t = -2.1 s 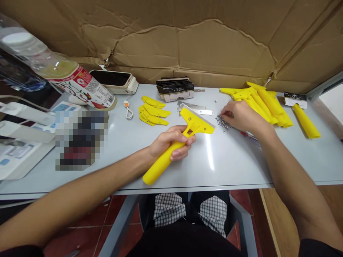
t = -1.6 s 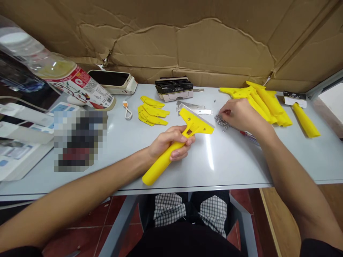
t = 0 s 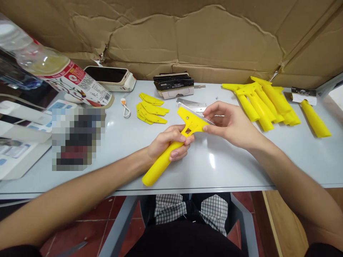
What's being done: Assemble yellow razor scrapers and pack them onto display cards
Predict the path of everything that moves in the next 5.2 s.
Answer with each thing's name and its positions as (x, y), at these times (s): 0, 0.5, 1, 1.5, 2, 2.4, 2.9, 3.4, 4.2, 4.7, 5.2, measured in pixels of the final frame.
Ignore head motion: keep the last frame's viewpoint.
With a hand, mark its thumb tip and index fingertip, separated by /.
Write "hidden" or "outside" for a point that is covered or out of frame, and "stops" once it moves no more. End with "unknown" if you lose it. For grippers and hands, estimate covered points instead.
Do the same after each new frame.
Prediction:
yellow razor scraper: (177, 143) (178, 143) (175, 140) (174, 137) (175, 137) (175, 137) (177, 138) stops
screwdriver with clear purple handle: (249, 134) (249, 134) (249, 134) (243, 126) (224, 120) (224, 115) (222, 118) (221, 116) (223, 115) (222, 117) (223, 121)
small silver screw: (204, 128) (204, 128) (201, 123) (198, 119) (197, 118) (197, 117) (197, 118) stops
left hand: (189, 141)/(185, 143) (190, 141)/(186, 144) (188, 135)/(183, 139) (185, 131)/(179, 134) (184, 130)/(180, 130) (184, 130)/(182, 130) (187, 131)/(185, 133) (187, 130)/(185, 133) (191, 133)/(186, 135) stops
right hand: (200, 133)/(205, 117) (199, 130)/(203, 117) (244, 134)/(250, 127) (238, 131)/(242, 129) (220, 122)/(216, 123) (224, 116)/(217, 119) (222, 115)/(218, 122) (222, 116)/(218, 124) (226, 116)/(221, 126) (226, 119)/(221, 127) (230, 123)/(219, 128)

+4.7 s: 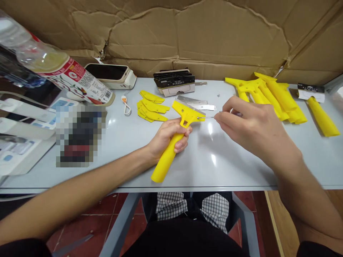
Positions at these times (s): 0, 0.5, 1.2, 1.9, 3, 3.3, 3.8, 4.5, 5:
right hand: (228, 116)/(222, 125) (232, 121)/(221, 126) (228, 111)/(232, 116) (230, 124)/(228, 116) (232, 121)/(232, 114) (226, 115)/(234, 119) (228, 119)/(230, 116) (229, 113)/(229, 119) (231, 116)/(227, 113)

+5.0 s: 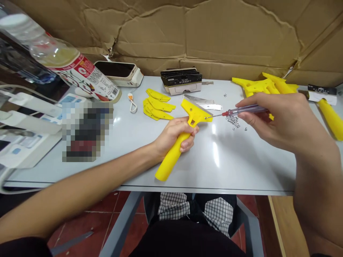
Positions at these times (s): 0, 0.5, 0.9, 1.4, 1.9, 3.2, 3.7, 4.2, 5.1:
yellow razor scraper: (184, 136) (184, 135) (184, 135) (184, 135) (184, 135) (189, 133) (189, 134) (189, 134) (192, 138)
screwdriver with clear purple handle: (237, 111) (236, 113) (236, 113) (236, 114) (235, 115) (251, 114) (248, 115) stops
left hand: (197, 131)/(193, 132) (197, 131)/(193, 132) (197, 131)/(193, 132) (198, 131)/(193, 132) (197, 131)/(194, 132) (202, 130)/(188, 113) (202, 131)/(190, 117) (202, 131)/(191, 119) (207, 132)/(188, 130)
right hand: (240, 115)/(236, 112) (239, 117)/(236, 113) (238, 119)/(236, 107) (236, 117)/(236, 114) (237, 117)/(236, 115) (250, 117)/(251, 118) (249, 117)/(248, 116) (235, 129)/(236, 133) (207, 126)/(219, 121)

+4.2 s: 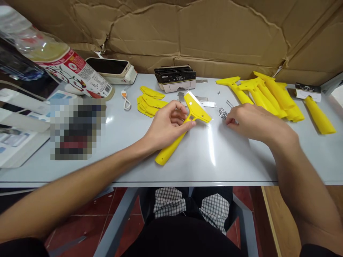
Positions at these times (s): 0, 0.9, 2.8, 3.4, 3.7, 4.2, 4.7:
yellow razor scraper: (183, 130) (186, 133) (187, 137) (190, 145) (190, 145) (190, 144) (184, 130)
small silver screw: hidden hidden hidden (209, 125) (209, 124) (208, 124) (195, 106)
left hand: (196, 126)/(185, 116) (200, 127)/(182, 126) (199, 127)/(201, 118) (207, 135)/(205, 127) (206, 136)/(205, 128) (206, 135)/(204, 127) (193, 119)/(192, 110)
right hand: (228, 125)/(230, 129) (200, 121)/(212, 117) (234, 122)/(239, 122) (210, 130)/(218, 124) (212, 124)/(218, 121) (206, 126)/(217, 121) (239, 119)/(239, 111)

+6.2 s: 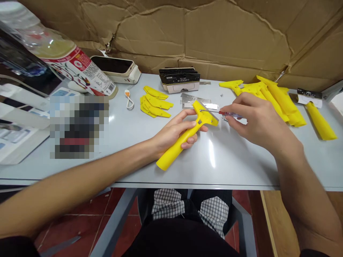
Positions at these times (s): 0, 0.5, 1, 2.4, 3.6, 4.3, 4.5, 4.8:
right hand: (228, 116)/(219, 114) (234, 116)/(220, 114) (229, 122)/(218, 121) (234, 111)/(236, 110) (235, 112)/(238, 113) (233, 120)/(235, 109) (236, 118)/(237, 112) (234, 111)/(239, 118)

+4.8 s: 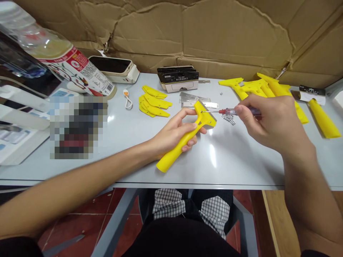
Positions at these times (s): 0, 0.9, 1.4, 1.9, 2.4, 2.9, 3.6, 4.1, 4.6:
yellow razor scraper: (190, 135) (188, 134) (189, 135) (190, 136) (190, 136) (190, 136) (189, 131) (193, 131) (196, 129)
screwdriver with clear purple handle: (233, 111) (231, 109) (234, 111) (232, 110) (229, 117) (237, 111) (244, 112) (234, 117) (234, 117)
left hand: (199, 124)/(196, 115) (199, 124)/(196, 114) (200, 124)/(195, 116) (202, 125)/(195, 118) (201, 124)/(196, 117) (204, 127)/(201, 119) (201, 121)/(198, 126) (202, 123)/(197, 116) (202, 119)/(193, 113)
right hand: (233, 109)/(238, 116) (236, 117)/(234, 109) (236, 109)/(246, 120) (235, 112)/(236, 111) (232, 122)/(220, 115) (235, 115)/(230, 114) (239, 114)/(243, 116) (207, 122)/(210, 124) (189, 142)/(196, 130)

